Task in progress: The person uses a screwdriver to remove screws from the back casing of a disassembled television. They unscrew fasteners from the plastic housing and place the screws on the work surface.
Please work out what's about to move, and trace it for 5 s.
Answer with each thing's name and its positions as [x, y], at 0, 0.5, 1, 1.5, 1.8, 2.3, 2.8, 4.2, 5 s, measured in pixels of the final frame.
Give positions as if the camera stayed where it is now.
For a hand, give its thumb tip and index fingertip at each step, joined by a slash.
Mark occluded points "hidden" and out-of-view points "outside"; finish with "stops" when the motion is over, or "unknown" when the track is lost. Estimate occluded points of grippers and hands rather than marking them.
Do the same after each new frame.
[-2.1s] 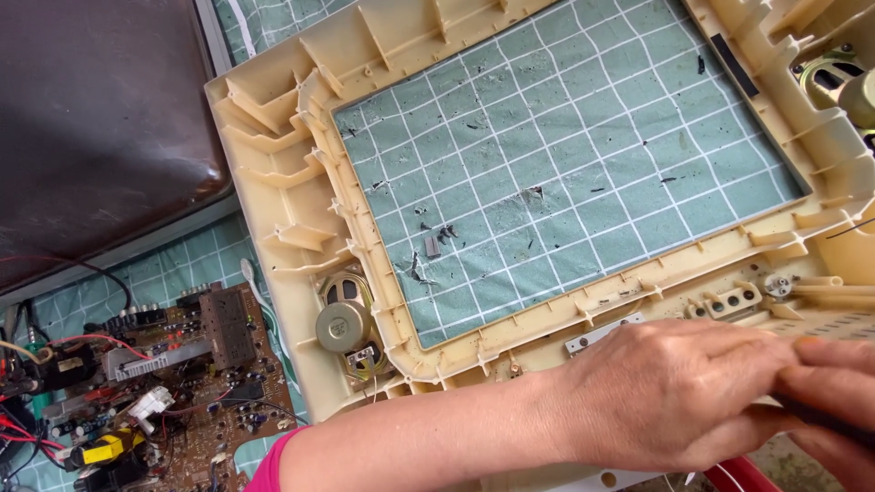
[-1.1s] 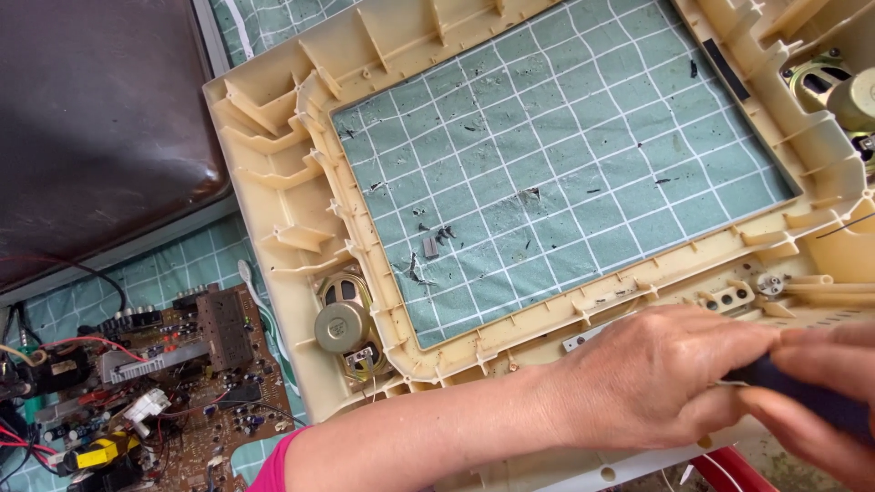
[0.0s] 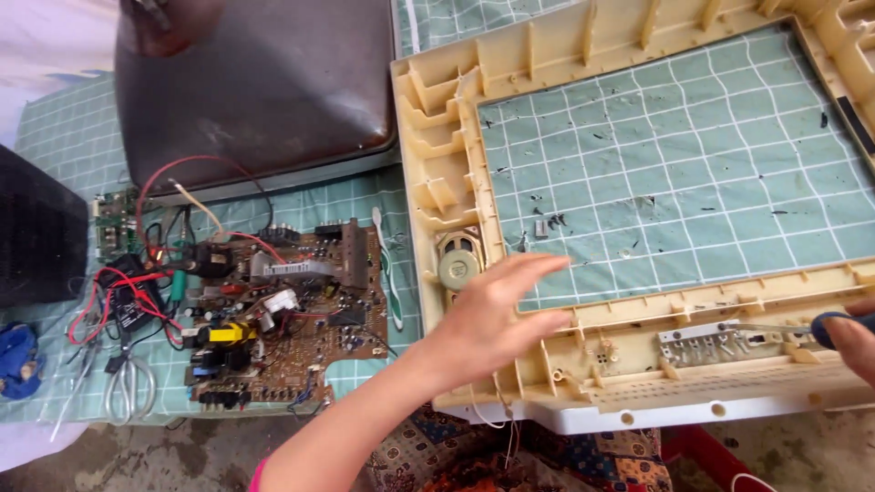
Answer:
blue and orange screwdriver: [831, 344] [850, 357] [872, 371] [844, 354] [854, 338] [838, 344] [847, 333] stops
left hand: [571, 321]/[573, 264] [445, 356]/[439, 318] [518, 363]/[518, 333] [682, 347]/[670, 335] [693, 325]/[692, 326] [692, 324]/[686, 328] [707, 336]/[716, 337] [710, 328]/[708, 338] [698, 334]/[697, 338]

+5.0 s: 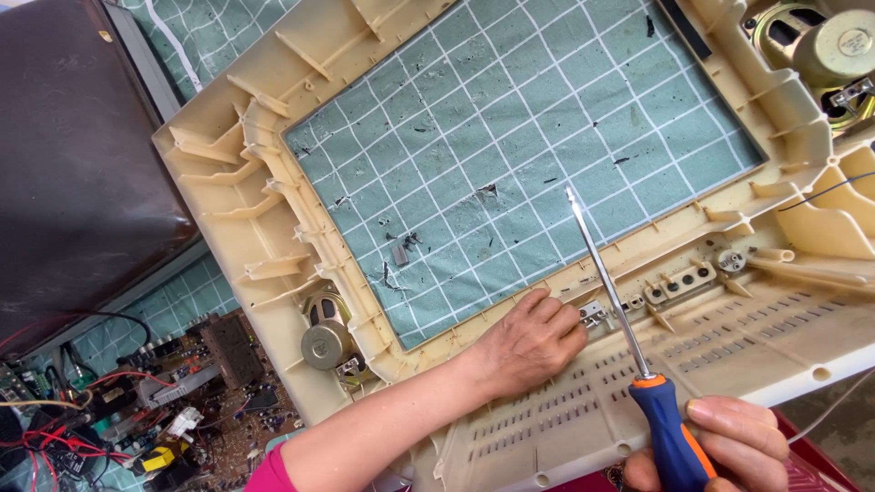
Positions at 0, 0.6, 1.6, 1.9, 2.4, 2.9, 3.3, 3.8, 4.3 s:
left hand: [572, 329]/[573, 332] [581, 315]/[585, 328] [617, 333]/[588, 338] [611, 331]/[590, 339] [613, 333]/[588, 336] [595, 317]/[583, 328] [616, 333]/[579, 345] [602, 322]/[580, 343] [584, 316]/[569, 332]
right hand: [638, 462]/[726, 481] [642, 461]/[730, 485] [643, 468]/[728, 483] [637, 474]/[692, 467] [642, 473]/[724, 478] [638, 475]/[694, 464] [640, 474]/[700, 459] [640, 474]/[730, 478] [640, 474]/[733, 481]

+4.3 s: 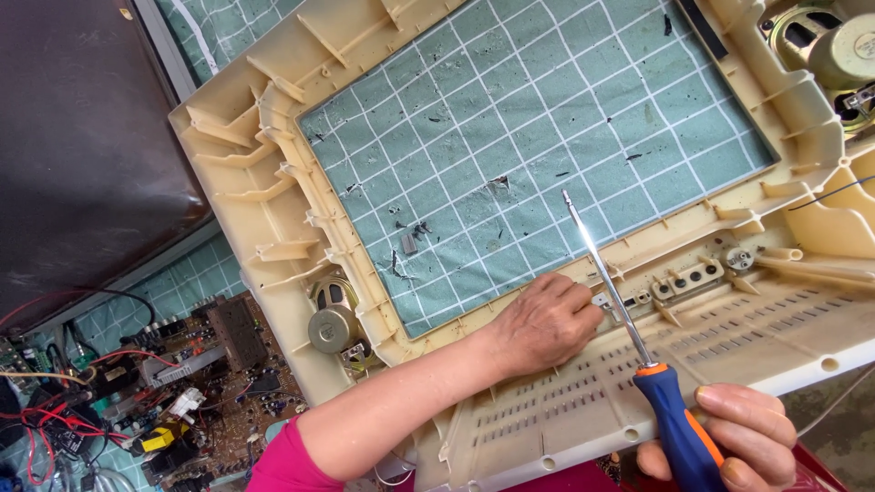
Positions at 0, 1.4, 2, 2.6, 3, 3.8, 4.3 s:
blue and orange screwdriver: [652, 369] [650, 368] [659, 363] [664, 355] [667, 349] [661, 369] [658, 366]
small metal screw: hidden hidden [537, 315] [220, 332] hidden hidden hidden
left hand: [593, 307]/[577, 323] [600, 306]/[585, 325] [532, 328]/[543, 287] [231, 336]/[212, 309] [258, 304]/[247, 285] [463, 342]/[462, 333] [549, 333]/[536, 333]

